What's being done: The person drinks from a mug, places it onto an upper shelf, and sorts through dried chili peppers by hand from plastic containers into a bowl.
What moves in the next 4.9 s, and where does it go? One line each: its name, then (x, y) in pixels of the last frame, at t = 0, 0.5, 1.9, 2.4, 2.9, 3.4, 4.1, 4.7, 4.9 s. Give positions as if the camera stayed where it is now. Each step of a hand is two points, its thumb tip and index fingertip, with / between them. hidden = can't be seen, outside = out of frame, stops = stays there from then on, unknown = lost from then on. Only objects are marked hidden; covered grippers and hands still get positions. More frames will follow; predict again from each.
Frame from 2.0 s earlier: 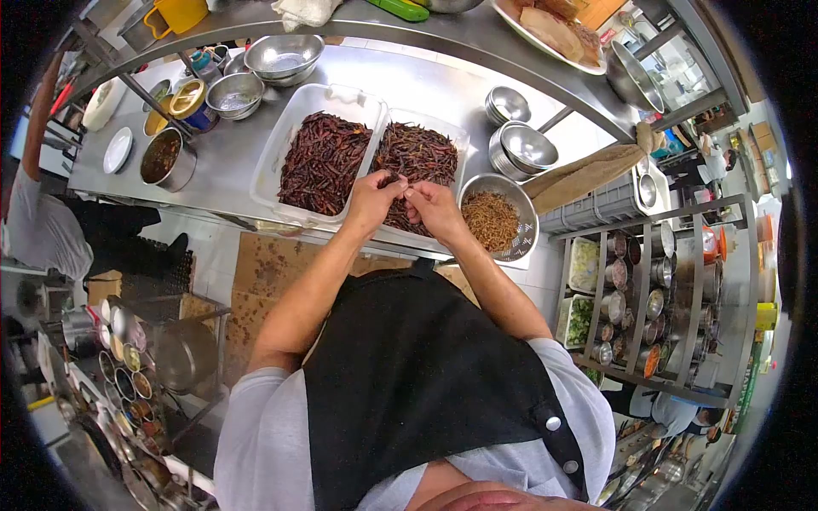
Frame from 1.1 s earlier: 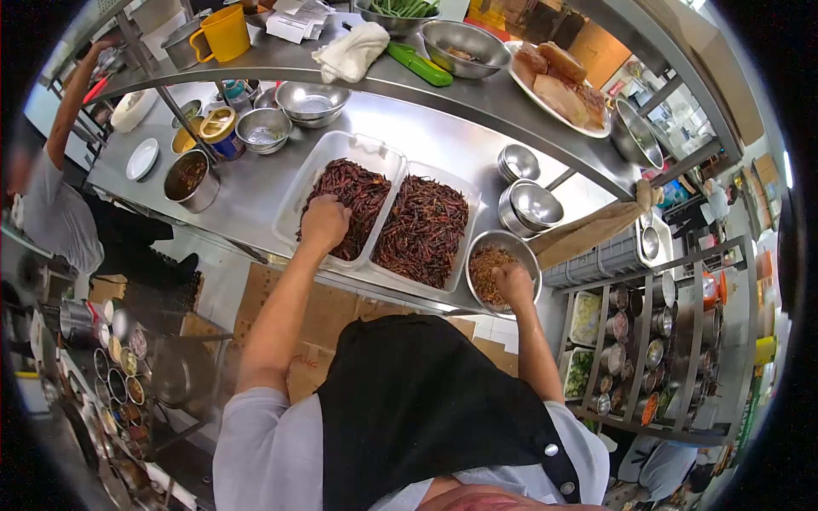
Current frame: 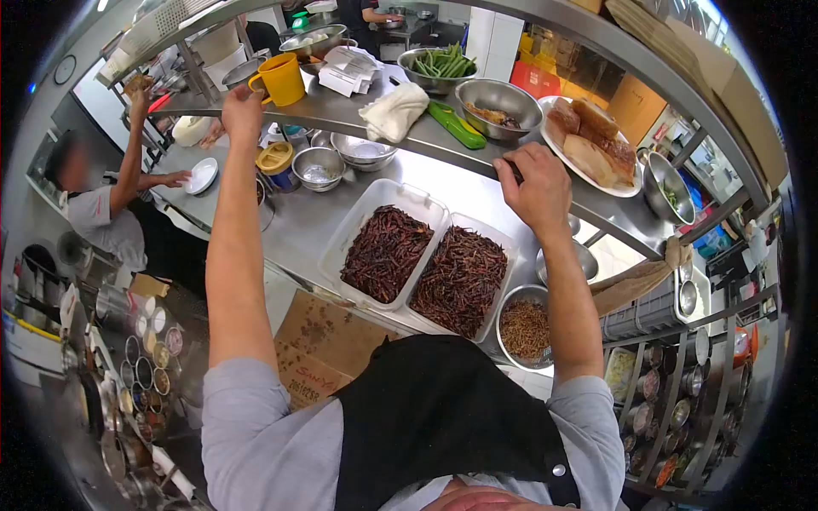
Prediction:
yellow plastic mug: (282, 79) (279, 85) (288, 328) (302, 339) (301, 330) (290, 284) (317, 337) (332, 354) (336, 352)
left hand: (258, 88)/(246, 87) (261, 81)/(261, 92) (204, 333)/(209, 310) (206, 345)/(209, 326) (215, 330)/(207, 303) (220, 295)/(213, 277) (218, 329)/(207, 300) (211, 345)/(212, 325) (213, 344)/(212, 326)

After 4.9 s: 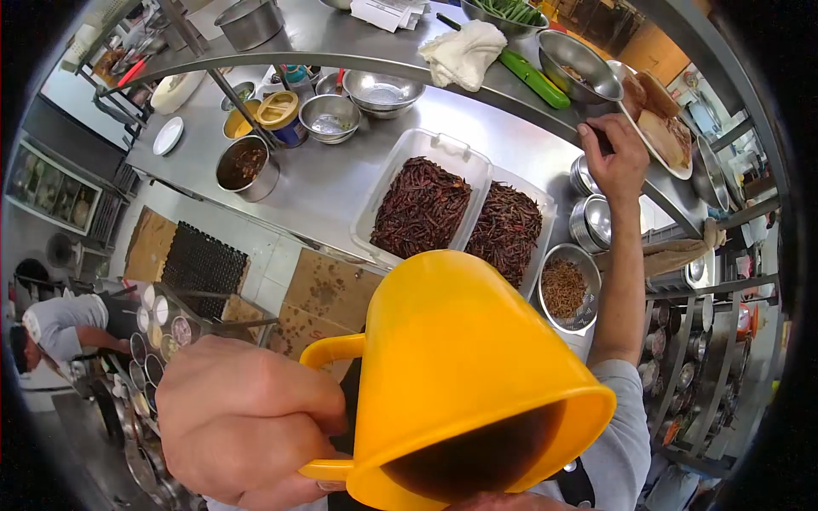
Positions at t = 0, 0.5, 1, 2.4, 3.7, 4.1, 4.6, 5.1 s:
yellow plastic mug: (467, 378) (453, 318) (290, 32) (294, 13) stops
left hand: (346, 456)/(334, 429) (337, 352)/(320, 327) (258, 42)/(257, 59) unknown
right hand: (587, 126)/(595, 123) (588, 126)/(596, 124) (591, 126)/(601, 124) (596, 150)/(600, 140) unknown

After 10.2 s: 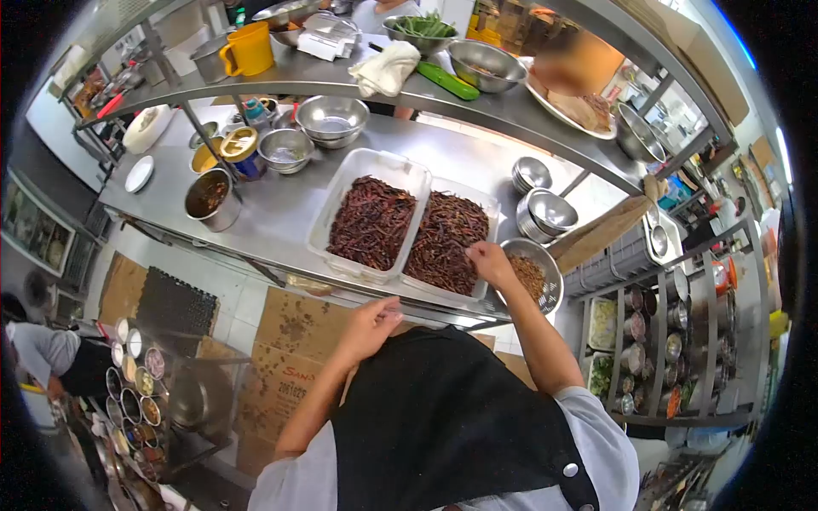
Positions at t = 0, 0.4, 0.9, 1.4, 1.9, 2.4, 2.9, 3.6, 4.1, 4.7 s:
handful of dried chili peppers: hidden (460, 260) (465, 255) (464, 266) (458, 263) (450, 265) (454, 265) (451, 274) (425, 290) (427, 301)
left hand: (400, 316)/(396, 300) (440, 270)/(439, 261) (460, 250)/(462, 246) (457, 258)/(459, 259) (439, 253)/(447, 253) (444, 252)/(449, 255) (459, 258)/(460, 259) (450, 260)/(453, 258) (413, 272)/(420, 279) (422, 281)/(428, 282)
right hand: (467, 251)/(471, 257) (468, 245)/(460, 251) (475, 251)/(471, 257) (470, 256)/(469, 263) (466, 256)/(464, 264) (468, 260)/(462, 267) (466, 251)/(462, 258) (505, 260)/(504, 267) (520, 267)/(517, 263) (450, 249)/(446, 246)

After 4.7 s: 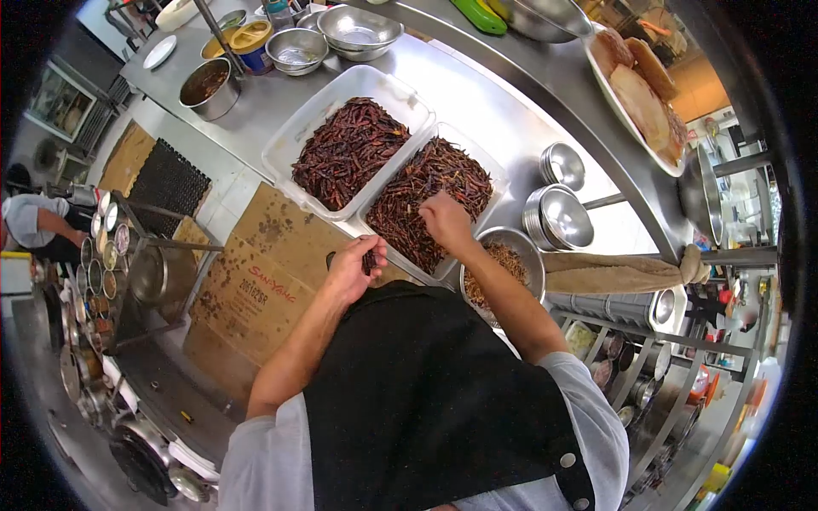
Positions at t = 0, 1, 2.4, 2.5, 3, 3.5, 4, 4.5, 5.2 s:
handful of dried chili peppers: (369, 261) (381, 255) (418, 242) (418, 242) (429, 260) (384, 257) (392, 248) (425, 226) (412, 236)
left hand: (372, 236)/(379, 240) (381, 235)/(385, 239) (429, 221)/(433, 226) (431, 227)/(435, 231) (441, 245)/(443, 253) (391, 236)/(395, 245) (406, 225)/(405, 230) (439, 217)/(436, 223) (426, 216)/(429, 216)
right hand: (425, 211)/(423, 206) (473, 230)/(477, 231) (448, 238)/(444, 241) (444, 243)/(441, 245) (466, 275)/(464, 273) (429, 188)/(438, 185) (450, 194)/(451, 196) (448, 229)/(445, 234) (438, 233)/(436, 238)

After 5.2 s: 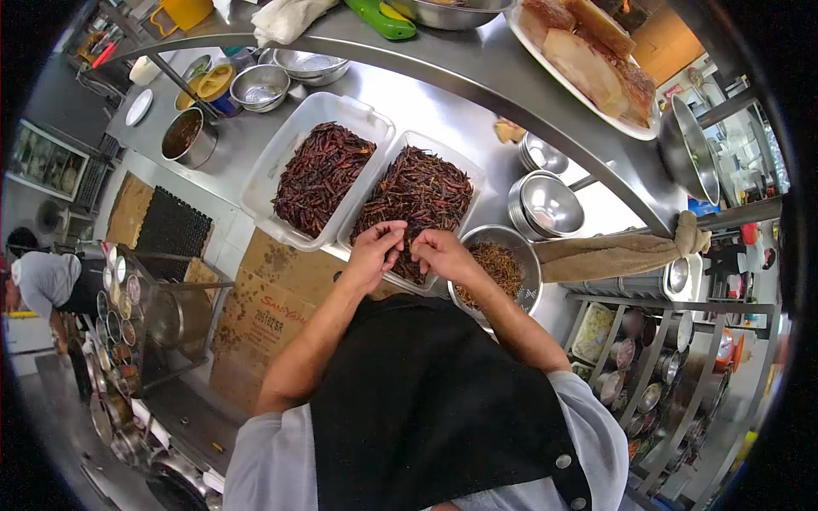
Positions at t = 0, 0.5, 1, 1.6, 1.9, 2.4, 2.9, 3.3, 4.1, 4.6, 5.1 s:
handful of dried chili peppers: (387, 253) (396, 250) (398, 267) (350, 278) (332, 284) (318, 281) (354, 236) (357, 254) (396, 275) (307, 192) hidden
left hand: (397, 231)/(401, 231) (416, 248)/(407, 248) (410, 250)/(417, 242) (343, 249)/(357, 263) (329, 256)/(340, 271) (324, 255)/(330, 271) (369, 241)/(371, 230) (365, 229)/(368, 234) (413, 272)/(412, 274) (312, 194)/(311, 187) (310, 188)/(303, 185)
right hand: (413, 246)/(413, 251) (421, 267)/(422, 268) (470, 268)/(471, 267) (404, 204)/(405, 203) (399, 195)/(400, 194) (394, 198)/(397, 199) (390, 240)/(393, 245) (377, 251)/(377, 256) (438, 269)/(434, 277) (450, 220)/(455, 218) (423, 189)/(428, 191)

